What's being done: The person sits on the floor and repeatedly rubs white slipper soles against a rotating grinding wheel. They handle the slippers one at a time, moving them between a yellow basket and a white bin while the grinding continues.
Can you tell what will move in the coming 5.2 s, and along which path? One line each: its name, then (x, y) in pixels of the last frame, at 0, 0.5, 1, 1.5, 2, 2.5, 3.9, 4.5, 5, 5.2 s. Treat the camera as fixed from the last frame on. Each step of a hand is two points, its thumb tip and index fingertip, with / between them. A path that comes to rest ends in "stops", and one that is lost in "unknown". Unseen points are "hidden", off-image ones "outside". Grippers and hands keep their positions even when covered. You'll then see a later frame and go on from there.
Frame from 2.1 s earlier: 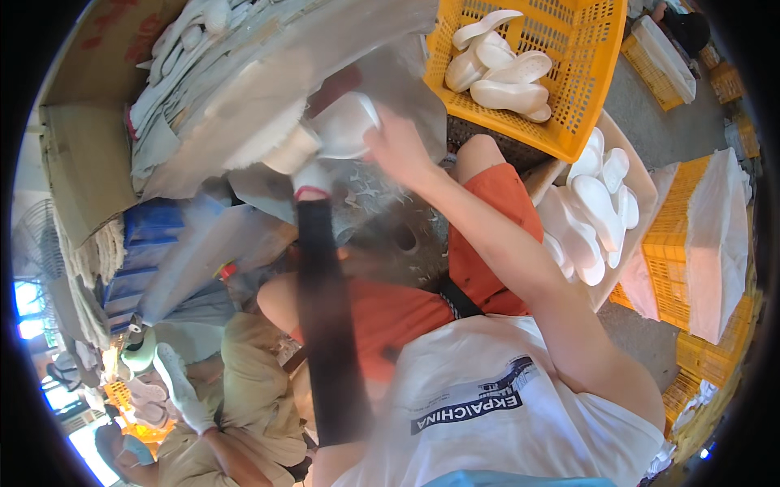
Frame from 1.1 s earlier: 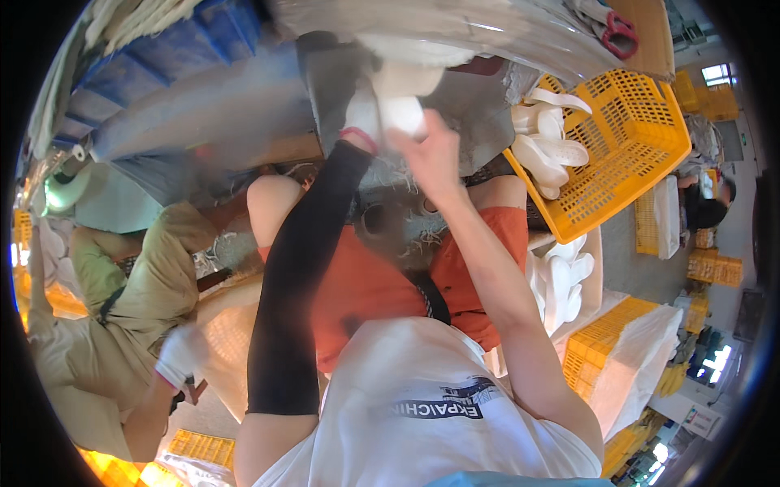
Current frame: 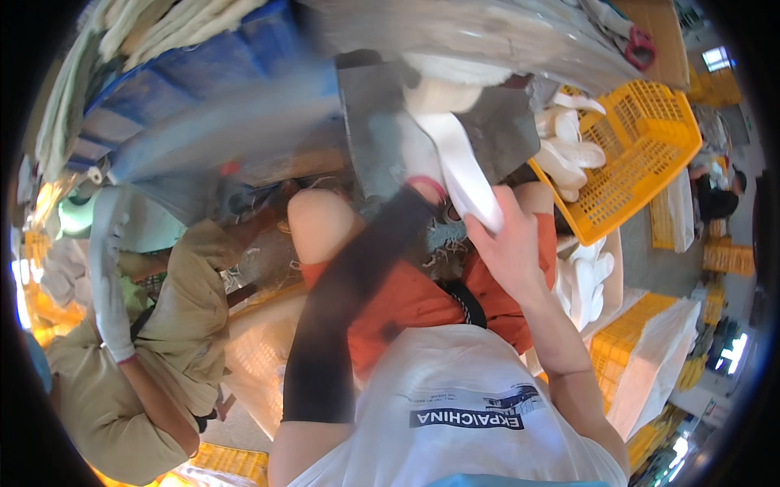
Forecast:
white slipper sole: (461, 168) (435, 182) (434, 148) (464, 165) (446, 182) (427, 177) hidden hidden hidden hidden
white slipper sole: (558, 166) (558, 166) (558, 166) (558, 166) (558, 166) (558, 166) (476, 187) (443, 142) (468, 120) (433, 104)
left hand: (440, 118)/(448, 113) (414, 102)/(428, 95) (387, 101)/(427, 105) (408, 116)/(406, 118) (421, 118)/(438, 114) (438, 146)/(432, 117) (492, 190)/(495, 178) (454, 155)/(449, 133) (448, 133)/(454, 122) (422, 110)/(412, 101)
right hand: (462, 185)/(473, 167) (424, 158)/(432, 135) (457, 170)/(448, 154) (495, 190)/(486, 174) (448, 158)/(443, 146) (446, 180)/(446, 169) (529, 225)/(535, 198) (469, 171)/(466, 144) (509, 162)/(535, 135) (472, 113)/(486, 104)

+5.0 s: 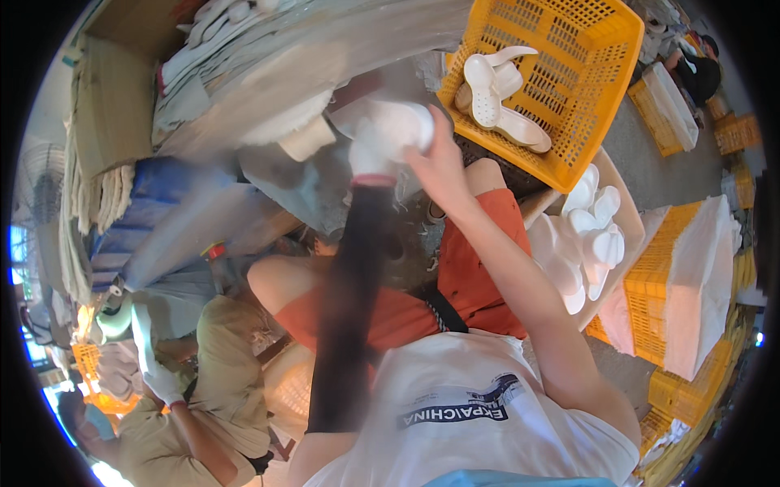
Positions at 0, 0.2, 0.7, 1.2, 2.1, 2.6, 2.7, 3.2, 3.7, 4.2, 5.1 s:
white slipper sole: (390, 128) (356, 127) (376, 130) (383, 157) (358, 143) (387, 166) (383, 166) (369, 192) (345, 194) (449, 192) hidden
white slipper sole: (483, 90) (483, 90) (483, 90) (483, 90) (483, 90) (483, 90) (483, 90) (483, 90) (483, 90) (483, 90) (516, 125)
left hand: (364, 152)/(370, 139) (341, 140)/(334, 135) (367, 132)/(364, 122) (373, 148)/(370, 140) (324, 142)/(341, 132) (328, 137)/(341, 131) (321, 141)/(340, 128) (315, 140)/(337, 127) (293, 157)/(316, 138) (363, 162)/(377, 156) (419, 168)/(436, 173)
right hand: (414, 156)/(433, 117) (366, 129)/(383, 111) (394, 155)/(403, 122) (377, 169)/(378, 135) (341, 165)/(351, 145) (359, 194)/(364, 173) (359, 192)/(365, 174) (341, 199)/(341, 162) (351, 215)/(359, 175) (491, 241)/(498, 207) (530, 176)/(538, 151)

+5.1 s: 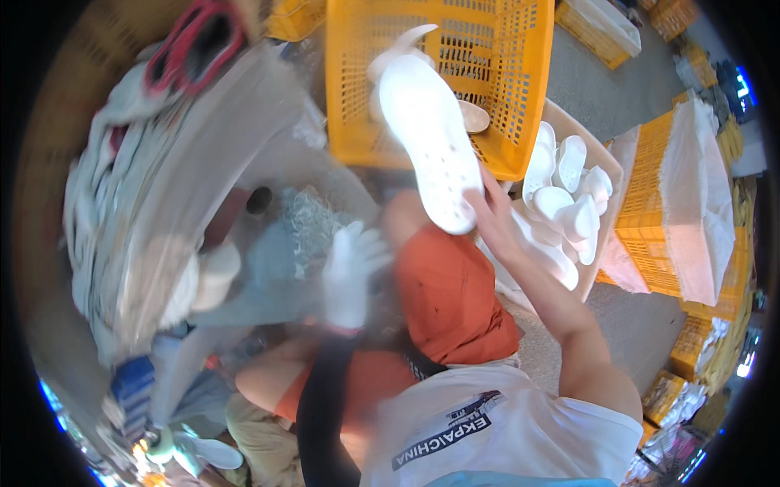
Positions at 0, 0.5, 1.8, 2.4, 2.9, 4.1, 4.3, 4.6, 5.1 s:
white slipper sole: (430, 140) (364, 231) (273, 211) (284, 214) (285, 267) (279, 294) (265, 255) (297, 278) (261, 267)
left hand: (338, 243)/(362, 231) (301, 282)/(327, 257) (258, 215)/(268, 200) (272, 213)/(267, 202) (267, 249)/(267, 244) (260, 260)/(269, 237) (251, 249)/(259, 227) (254, 245)/(250, 223) (256, 248)/(258, 235)
right hand: (468, 189)/(469, 155) (433, 263)/(425, 227) (287, 231)/(288, 190) (310, 243)/(302, 211) (268, 231)/(271, 201) (280, 329)/(272, 307) (273, 278)/(270, 254) (289, 298)/(269, 269) (273, 291)/(269, 275)

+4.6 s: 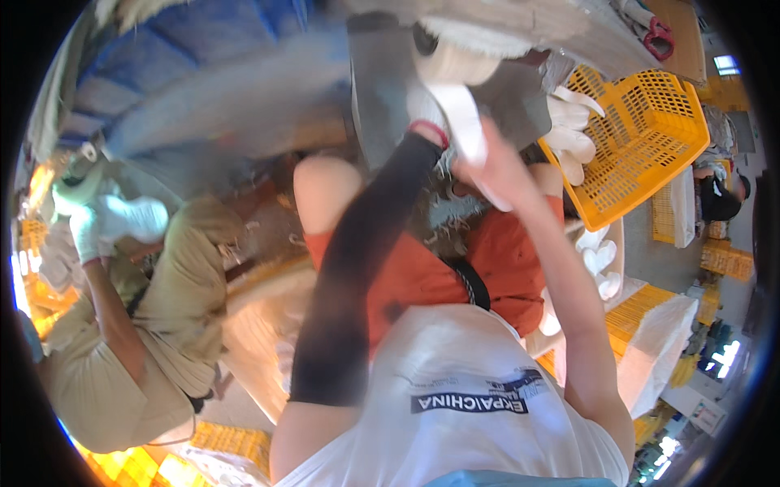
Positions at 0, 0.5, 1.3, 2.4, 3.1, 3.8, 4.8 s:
white slipper sole: (468, 140) (452, 103) (480, 162) (443, 143) (495, 179) (622, 240) (614, 249)
white slipper sole: (569, 144) (569, 144) (569, 144) (569, 144) (569, 144) (569, 144) (517, 192)
left hand: (438, 85)/(449, 70) (432, 88)/(440, 83) (395, 81)/(415, 72) (410, 78)/(425, 75) (456, 103)/(483, 107) (415, 155)/(411, 164) (534, 197)/(531, 182)
right hand: (452, 146)/(458, 111) (452, 127)/(463, 114) (488, 190)/(486, 146) (448, 133)/(441, 120) (483, 198)/(499, 169) (610, 235)/(611, 234) (559, 197)/(543, 179)

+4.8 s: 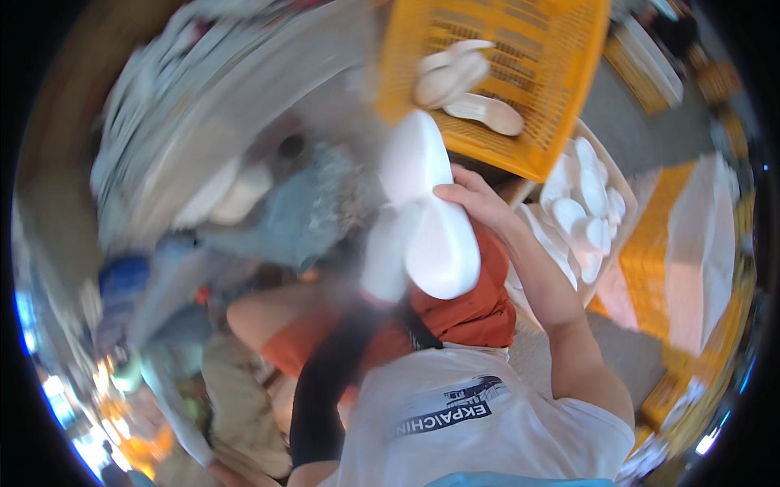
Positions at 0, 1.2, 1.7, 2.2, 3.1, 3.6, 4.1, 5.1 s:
white slipper sole: (429, 205) (376, 223) (307, 149) (333, 148) (360, 189) (344, 175) (350, 187) (319, 155)
left hand: (410, 223)/(406, 207) (341, 225)/(360, 213) (291, 161)/(287, 153) (292, 152)/(300, 139) (314, 186)/(326, 189) (282, 204)/(298, 185) (296, 203)/(306, 188) (290, 177)/(299, 161)
right hand: (437, 205)/(422, 191) (396, 223)/(373, 237) (308, 169)/(323, 133) (346, 181)/(347, 147) (366, 269)/(352, 245) (293, 258)/(300, 236) (303, 263)/(306, 236) (284, 216)/(283, 189)

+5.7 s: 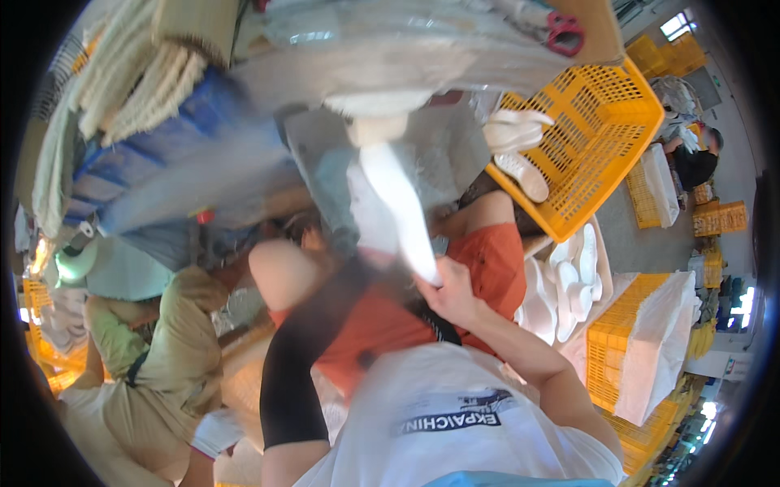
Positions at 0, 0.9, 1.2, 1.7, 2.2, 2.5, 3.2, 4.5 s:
white slipper sole: (401, 209) (375, 150) (402, 203) (386, 189) (368, 191) (372, 203) (393, 229) (594, 255)
left hand: (394, 173)/(377, 167) (357, 141)/(374, 137) (352, 134)/(374, 129) (338, 139)/(353, 135) (337, 139)/(357, 133) (344, 144)/(365, 140) (357, 151)/(376, 149) (408, 208)/(406, 215)
right hand: (416, 268)/(421, 257) (380, 171)/(390, 160) (385, 199)/(382, 164) (419, 191)/(419, 176) (379, 183)/(383, 166) (386, 201)/(390, 180) (410, 243)/(419, 205) (548, 274)/(551, 270)

